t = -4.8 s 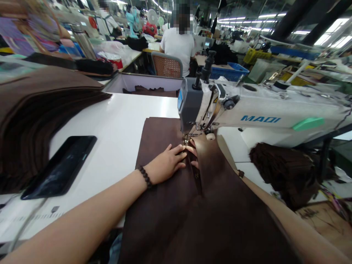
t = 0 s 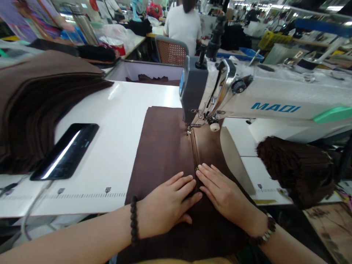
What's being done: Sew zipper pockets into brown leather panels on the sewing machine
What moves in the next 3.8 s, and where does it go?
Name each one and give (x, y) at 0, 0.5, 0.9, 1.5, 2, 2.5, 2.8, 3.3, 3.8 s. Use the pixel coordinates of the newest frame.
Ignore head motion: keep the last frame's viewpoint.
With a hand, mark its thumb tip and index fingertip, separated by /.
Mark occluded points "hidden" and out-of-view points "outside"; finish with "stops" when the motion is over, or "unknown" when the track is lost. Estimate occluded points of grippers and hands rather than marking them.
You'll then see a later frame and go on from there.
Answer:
brown leather panel with zipper pocket: (187, 175) (188, 172) (188, 170) (184, 159) (177, 146) (177, 138) (178, 136) stops
left hand: (194, 222)/(201, 194) (197, 221)/(203, 192) (197, 217)/(202, 190) (193, 193)/(199, 173) (188, 169)/(196, 154) (186, 153)/(193, 144) (187, 153)/(191, 147) (190, 160)/(193, 146) (191, 160)/(194, 144)
right hand: (204, 186)/(195, 173) (205, 185)/(196, 173) (206, 182)/(196, 171) (202, 167)/(194, 156) (198, 149)/(191, 140) (195, 140)/(190, 132) stops

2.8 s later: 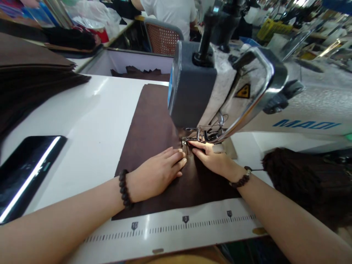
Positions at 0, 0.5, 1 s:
left hand: (182, 172)/(187, 163) (186, 180)/(189, 161) (187, 180)/(191, 159)

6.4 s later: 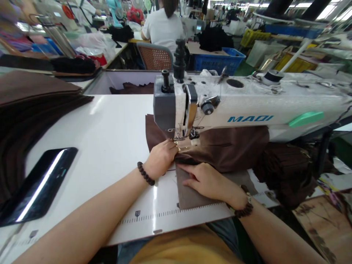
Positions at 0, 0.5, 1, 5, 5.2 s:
brown leather panel with zipper pocket: (210, 148) (205, 142) (207, 151) (199, 151) (201, 149)
left hand: (174, 153)/(178, 154) (172, 147)/(176, 151) (176, 152)/(174, 155) (183, 166)/(174, 148) (183, 166)/(174, 149)

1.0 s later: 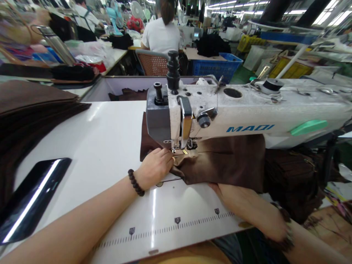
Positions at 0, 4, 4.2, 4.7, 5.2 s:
brown leather panel with zipper pocket: (206, 160) (199, 159) stops
left hand: (175, 161)/(172, 164) (182, 175)/(172, 157) (182, 175)/(172, 157) (182, 176)/(172, 155) (182, 175)/(172, 153)
right hand: (212, 179)/(211, 185) (189, 169)/(186, 157) (182, 165)/(179, 154) stops

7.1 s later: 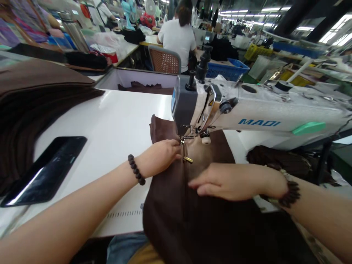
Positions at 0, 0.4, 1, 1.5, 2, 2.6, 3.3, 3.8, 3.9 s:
brown leather panel with zipper pocket: (195, 187) (193, 190) (193, 188) (194, 189) (197, 203) (222, 188) (219, 185) (200, 197) (197, 195)
left hand: (180, 154)/(179, 152) (183, 164)/(183, 153) (186, 164)/(184, 153) (186, 164)/(185, 153) (140, 258)/(167, 238) (181, 221)/(186, 208) (193, 227)/(186, 234) (150, 204)/(146, 208) (146, 185)/(145, 184)
right hand: (198, 184)/(190, 186) (191, 163)/(185, 151) (193, 162)/(186, 151) (193, 161)/(185, 150) (195, 249)/(187, 202) (226, 227)/(202, 211) (223, 229)/(212, 206) outside/(188, 223) outside/(187, 227)

